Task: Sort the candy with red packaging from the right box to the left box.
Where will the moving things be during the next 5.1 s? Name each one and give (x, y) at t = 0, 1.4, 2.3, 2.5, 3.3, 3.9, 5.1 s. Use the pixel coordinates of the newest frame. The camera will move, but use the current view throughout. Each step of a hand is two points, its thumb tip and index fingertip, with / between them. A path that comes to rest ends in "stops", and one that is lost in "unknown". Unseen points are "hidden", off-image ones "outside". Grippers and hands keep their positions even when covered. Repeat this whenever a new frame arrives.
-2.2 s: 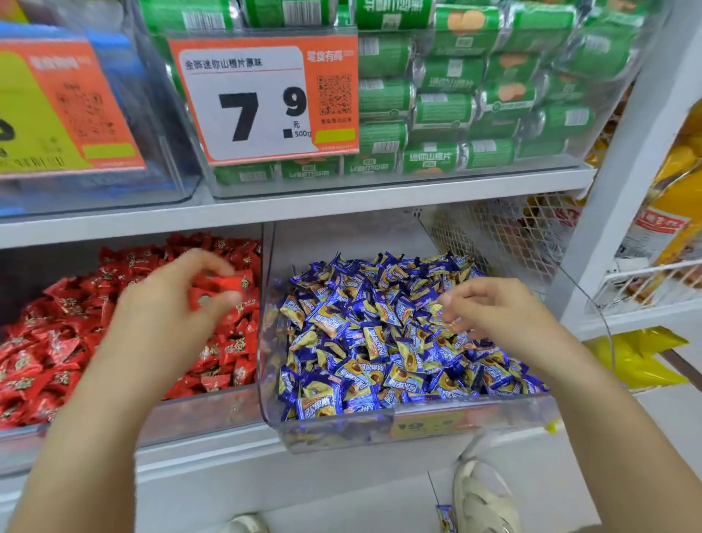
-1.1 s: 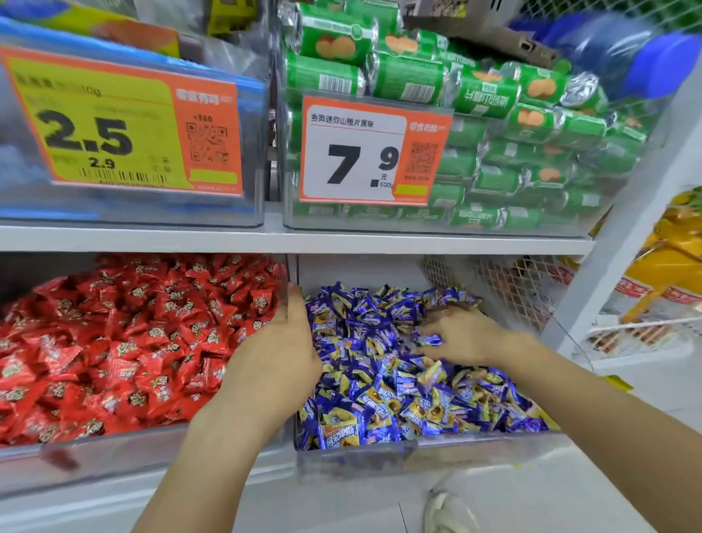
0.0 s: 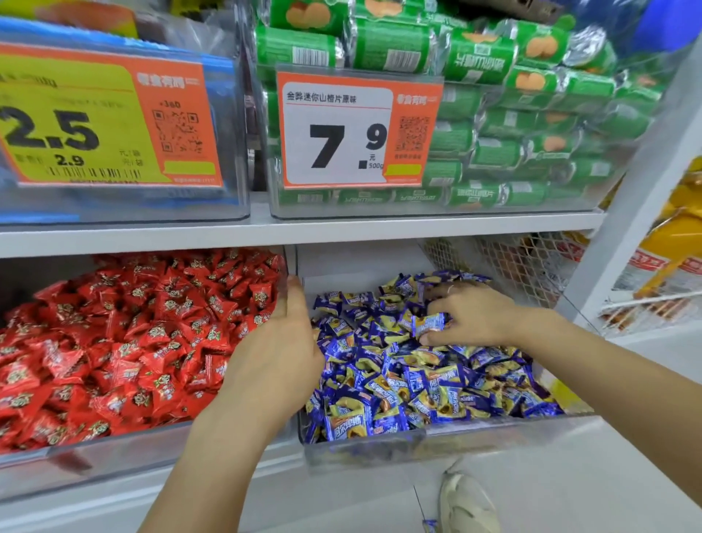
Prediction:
clear bin of blue candies: (428, 363) (414, 355) (439, 353) (444, 347) (454, 363) (446, 341) (442, 353)
left hand: (300, 328)/(289, 266) (298, 330)/(291, 264) (476, 389)/(503, 367) (528, 406)/(560, 388) (438, 337)/(422, 317) (481, 359)/(475, 321) (499, 405)/(519, 396)
right hand: (418, 339)/(423, 318) (382, 385)/(344, 361) (566, 334)/(567, 303) (574, 334)/(581, 305) (578, 329)/(581, 344) (578, 341)/(593, 373) (581, 340)/(586, 369)

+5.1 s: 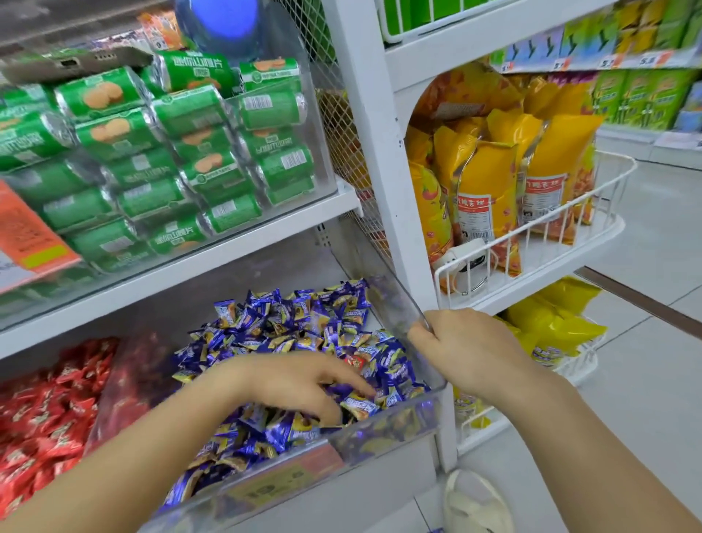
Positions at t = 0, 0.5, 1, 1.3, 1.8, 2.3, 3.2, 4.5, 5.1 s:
clear bin of blue candies: (285, 379) (296, 377) (280, 387) (280, 387) (280, 387) (280, 387) (280, 387) (280, 387) (264, 392)
left hand: (343, 417)/(382, 394) (322, 332)/(319, 330) (255, 386)/(258, 389) (236, 417)/(245, 389) (240, 399)/(246, 352) (216, 395)/(240, 369) (188, 400)/(221, 364) (50, 397)/(52, 382) (184, 503)/(146, 519)
right hand: (412, 317)/(430, 344) (409, 314)/(437, 345) (348, 323)/(346, 328) (367, 346)/(365, 353) (312, 393)/(282, 360) (361, 363)/(356, 361) (344, 343)/(311, 324) (183, 481)/(168, 415) (297, 465)/(330, 430)

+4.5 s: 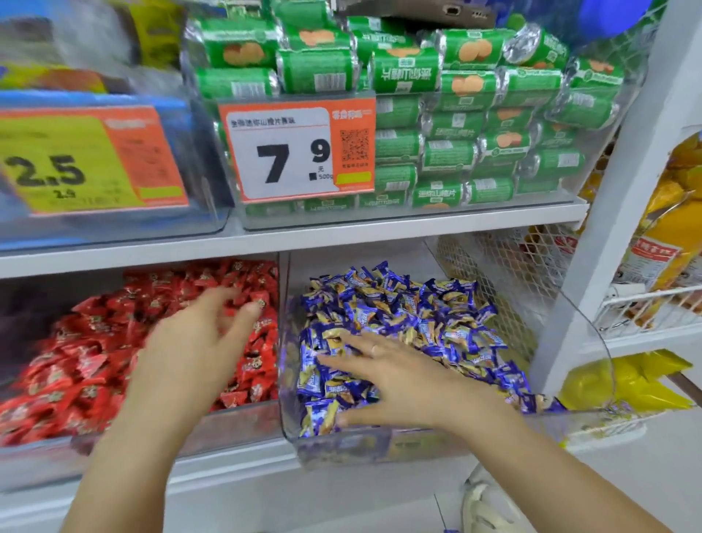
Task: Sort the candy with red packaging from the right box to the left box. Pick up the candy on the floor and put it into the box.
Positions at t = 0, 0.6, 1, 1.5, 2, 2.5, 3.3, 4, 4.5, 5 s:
clear bin of blue candies: (417, 357) (413, 357) (405, 342) (396, 315) stops
left hand: (260, 301)/(245, 287) (369, 434)/(339, 437) (358, 402)/(360, 391) (353, 391)/(353, 379) outside outside outside outside outside outside
right hand: (336, 413)/(319, 350) (488, 435)/(500, 415) (503, 399)/(498, 389) (479, 374)/(475, 360) outside outside outside outside outside outside

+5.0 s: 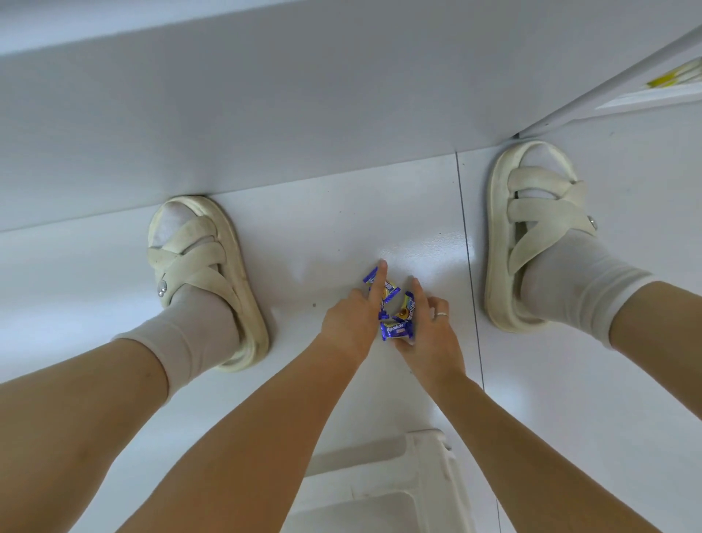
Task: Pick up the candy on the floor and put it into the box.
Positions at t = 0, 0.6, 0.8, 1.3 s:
handful of blue wrapped candies: (393, 311) (382, 318) (375, 298) hidden
left hand: (357, 318)/(378, 258) (365, 329)/(375, 304) (355, 328)/(363, 299) unknown
right hand: (391, 334)/(414, 279) (373, 340)/(369, 303) (372, 336)/(362, 298) unknown

